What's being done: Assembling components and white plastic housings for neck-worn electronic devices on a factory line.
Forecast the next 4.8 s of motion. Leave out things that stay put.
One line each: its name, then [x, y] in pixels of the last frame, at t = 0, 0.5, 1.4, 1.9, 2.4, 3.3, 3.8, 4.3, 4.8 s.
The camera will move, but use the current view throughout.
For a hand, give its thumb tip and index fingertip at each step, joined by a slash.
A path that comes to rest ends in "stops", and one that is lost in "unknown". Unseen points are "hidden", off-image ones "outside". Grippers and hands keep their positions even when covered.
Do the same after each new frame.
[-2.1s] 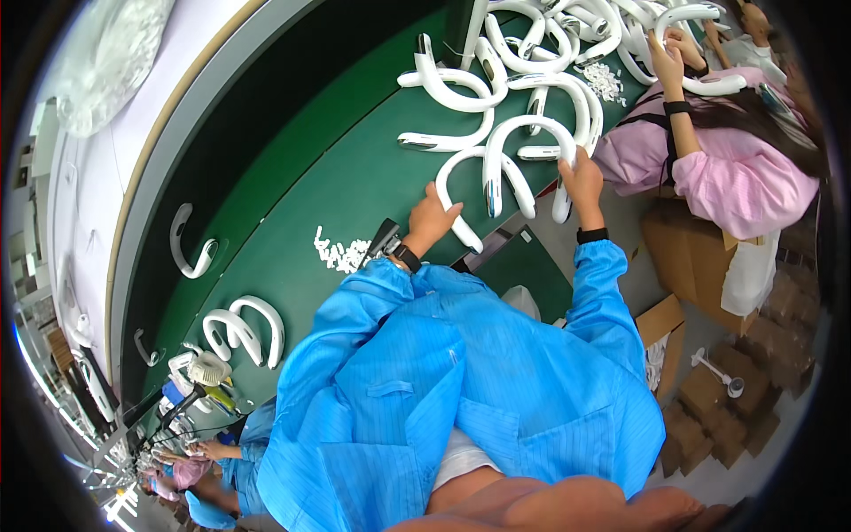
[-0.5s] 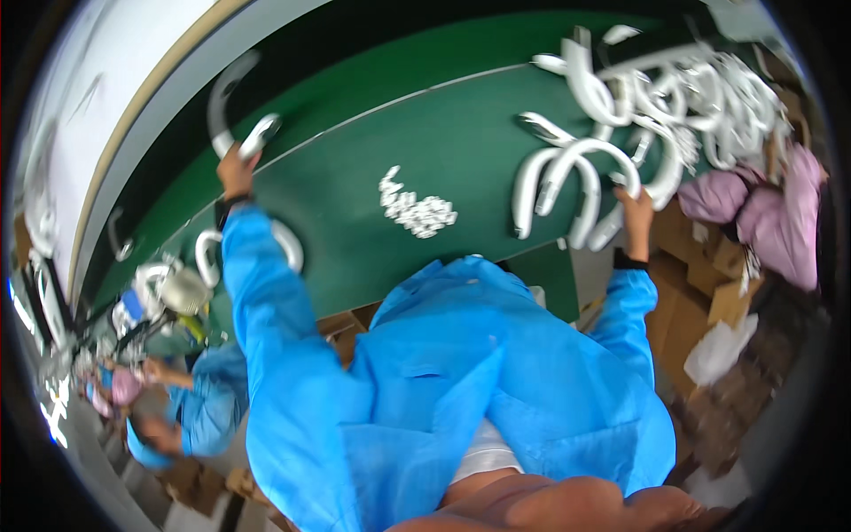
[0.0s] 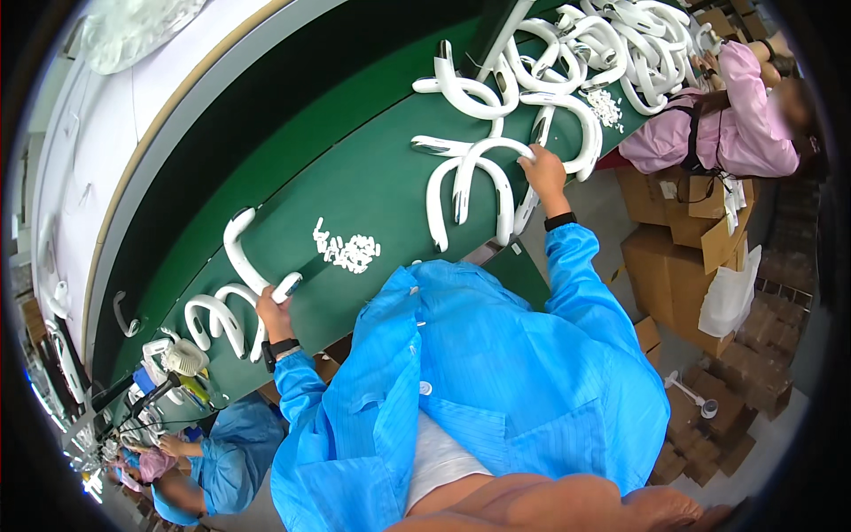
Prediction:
white U-shaped neck fan: [500, 141] [550, 114] [538, 121] [509, 134] stops
white U-shaped neck fan: [241, 266] [255, 290] [256, 288] [279, 268] [222, 262] [229, 266] [235, 268] [243, 261] [249, 254]
small white plastic insert: hidden hidden hidden hidden hidden [317, 197] [316, 205] [298, 215] [314, 219]
left hand: [270, 288]/[271, 287] [286, 312]/[289, 311] [284, 308]/[288, 304] [299, 263]/[284, 248] [279, 254]/[291, 247] [285, 260]/[289, 250] [291, 256]/[286, 244] [306, 244]/[302, 225] [320, 244]/[311, 221]
right hand: [524, 163]/[532, 154] [581, 152]/[590, 154] [562, 159]/[578, 151] [428, 159]/[422, 149] [336, 220]/[337, 219] [336, 199]/[327, 191] [322, 207]/[322, 206] [299, 210]/[297, 214] [314, 226]/[309, 219]

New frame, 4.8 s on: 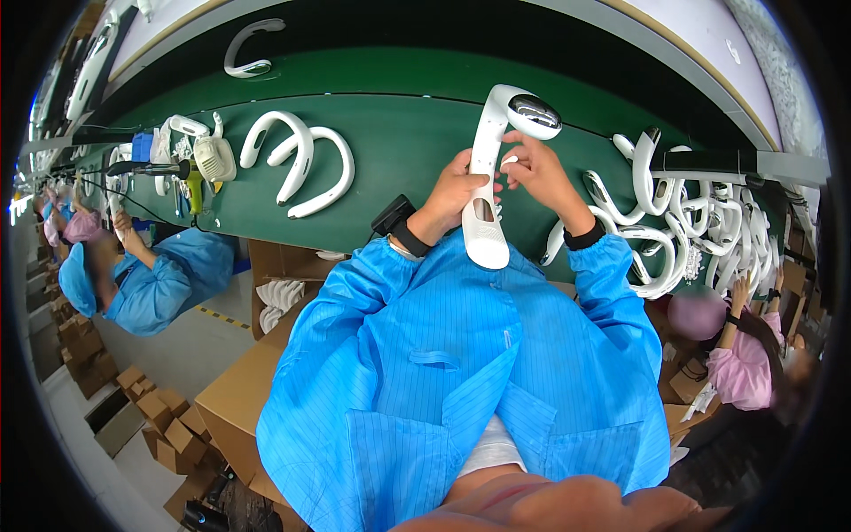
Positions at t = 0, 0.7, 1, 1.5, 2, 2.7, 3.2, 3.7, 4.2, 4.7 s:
white U-shaped neck fan: [487, 144] [498, 142] [500, 142] [505, 141] [514, 140] [528, 127] [535, 132] [533, 133] [526, 140] [569, 155]
small white plastic insert: [509, 161] [505, 172] [511, 171] [520, 174] [528, 178] [513, 174] hidden hidden hidden hidden
left hand: [491, 182]/[489, 155] [501, 183]/[503, 162] [502, 183]/[504, 163] [504, 185]/[506, 164] [507, 193]/[508, 171] [508, 178]/[513, 165] [515, 176]/[522, 164] [514, 174]/[517, 166] [523, 188]/[530, 183] [499, 146]/[505, 136]
right hand: [506, 166]/[504, 156] [512, 179]/[513, 171] [525, 177]/[519, 172] [542, 180]/[536, 169] [536, 186]/[529, 170] [516, 183]/[518, 179] [527, 181]/[531, 166] [526, 180]/[529, 161] [521, 185]/[519, 165] [558, 182]/[556, 173]

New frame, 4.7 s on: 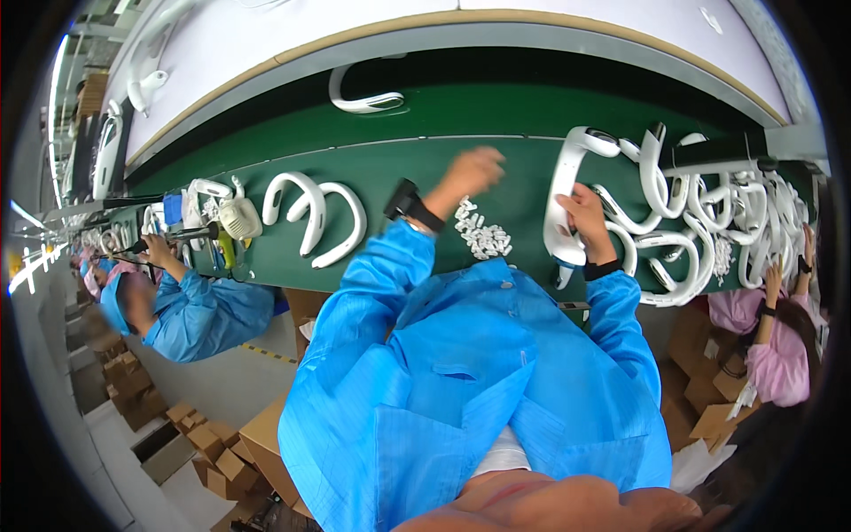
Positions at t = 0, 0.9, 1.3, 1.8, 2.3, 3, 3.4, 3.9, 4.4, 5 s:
white U-shaped neck fan: [565, 173] [561, 155] stops
white U-shaped neck fan: [335, 88] [365, 105] [424, 143] [483, 151] [462, 166] [430, 248] [431, 271] [462, 178] [500, 173] [462, 188]
small white plastic insert: hidden hidden hidden hidden hidden [515, 209] [517, 208] [517, 221] [508, 219] [497, 218]
left hand: [496, 175]/[502, 163] [376, 137]/[375, 130] [438, 174]/[444, 168] [491, 203]/[494, 181] [474, 187]/[492, 188] [449, 239]/[488, 223] [452, 258]/[488, 253] [458, 202]/[476, 165] [496, 179]/[509, 167] [496, 224]/[500, 193]
right hand: [561, 202]/[559, 191] [477, 219]/[475, 216] [480, 211]/[479, 208] [515, 189]/[504, 186] [530, 184]/[519, 175] [526, 214]/[517, 212] [528, 209]/[520, 205] [515, 231]/[513, 209] [500, 227]/[503, 216] [503, 218]/[500, 212]

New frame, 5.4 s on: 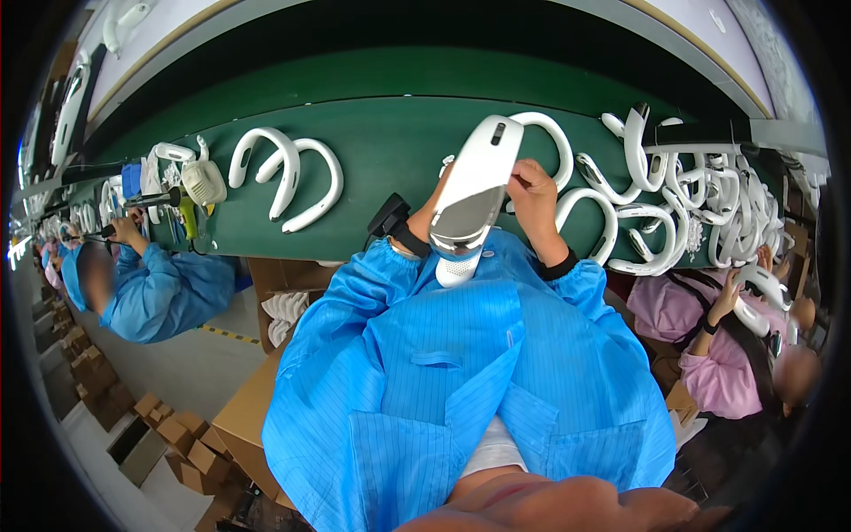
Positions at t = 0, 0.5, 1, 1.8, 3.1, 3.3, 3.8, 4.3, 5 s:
white U-shaped neck fan: [489, 146] [503, 139] [511, 144] [550, 171] [614, 158] [615, 158] [639, 173] [627, 162] [601, 160]
left hand: [493, 189]/[498, 168] [490, 180]/[497, 159] [509, 170]/[520, 156] [545, 185]/[548, 171] [601, 196]/[599, 186] [605, 196]/[604, 188] [632, 197]/[628, 189] [625, 195]/[623, 171] [599, 186]/[602, 160]
right hand: [502, 181]/[500, 175] [512, 180]/[514, 175] [536, 177]/[550, 167] [564, 199]/[587, 174] [685, 245]/[686, 243] [678, 242]/[679, 239] [691, 239]/[694, 234] [660, 203]/[659, 194] [612, 182]/[608, 175]

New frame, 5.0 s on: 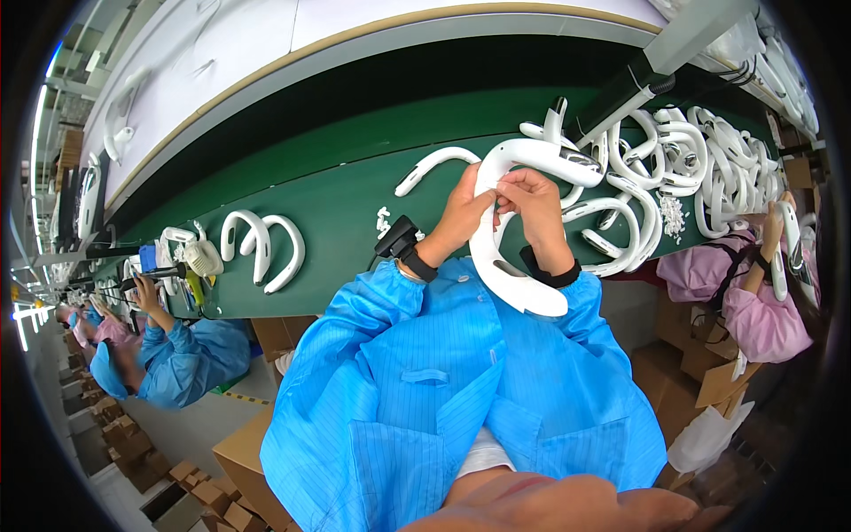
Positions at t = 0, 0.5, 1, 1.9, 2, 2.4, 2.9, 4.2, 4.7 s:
white U-shaped neck fan: [489, 170] [479, 166] [472, 165] [467, 180] [471, 175] [458, 176] [467, 190] [710, 135] [751, 120]
left hand: [495, 196]/[496, 170] [486, 196]/[486, 168] [474, 197]/[474, 169] [467, 195]/[476, 182] [467, 195]/[476, 184] [454, 192]/[468, 180] [462, 203]/[474, 188] [705, 144]/[705, 138] [669, 135]/[665, 118]
right hand: [505, 188]/[501, 182] [496, 203]/[492, 195] [494, 191]/[493, 182] [481, 199]/[485, 187] [479, 197]/[480, 184] [469, 203]/[471, 176] [465, 213]/[471, 184] [700, 217]/[685, 183] [743, 155]/[741, 128]

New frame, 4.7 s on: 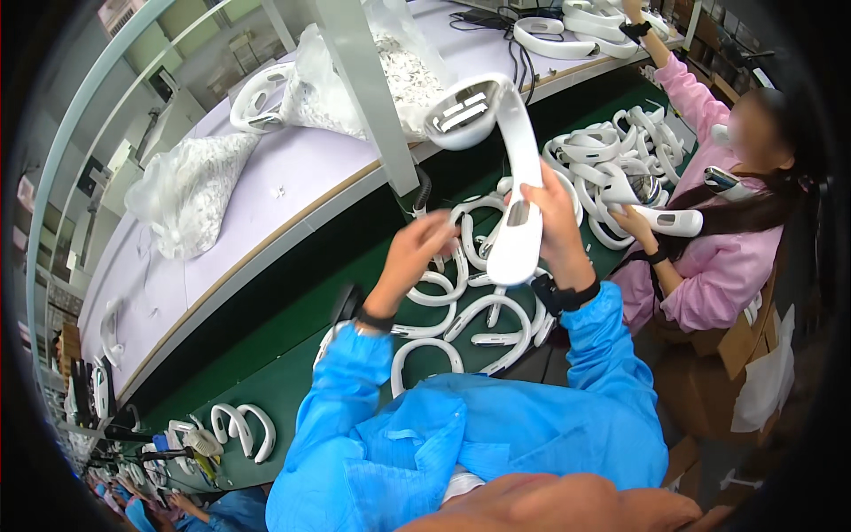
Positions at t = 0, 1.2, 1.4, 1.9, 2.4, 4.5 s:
white U-shaped neck fan: [328, 338] [328, 338] [328, 338] [328, 338] [328, 338] [353, 332]
white U-shaped neck fan: [521, 144] [505, 129] [565, 16] [561, 12] hidden hidden
left hand: [449, 237]/[450, 219] [453, 172]/[454, 129] [363, 238]/[358, 214] [305, 395]/[306, 392] [318, 381]/[308, 368] [361, 366]/[368, 366]
right hand: [525, 191]/[521, 161] [557, 175]/[563, 132] [599, 90]/[603, 76] [570, 22]/[576, 38] [582, 45]/[582, 40] [448, 269]/[443, 265]

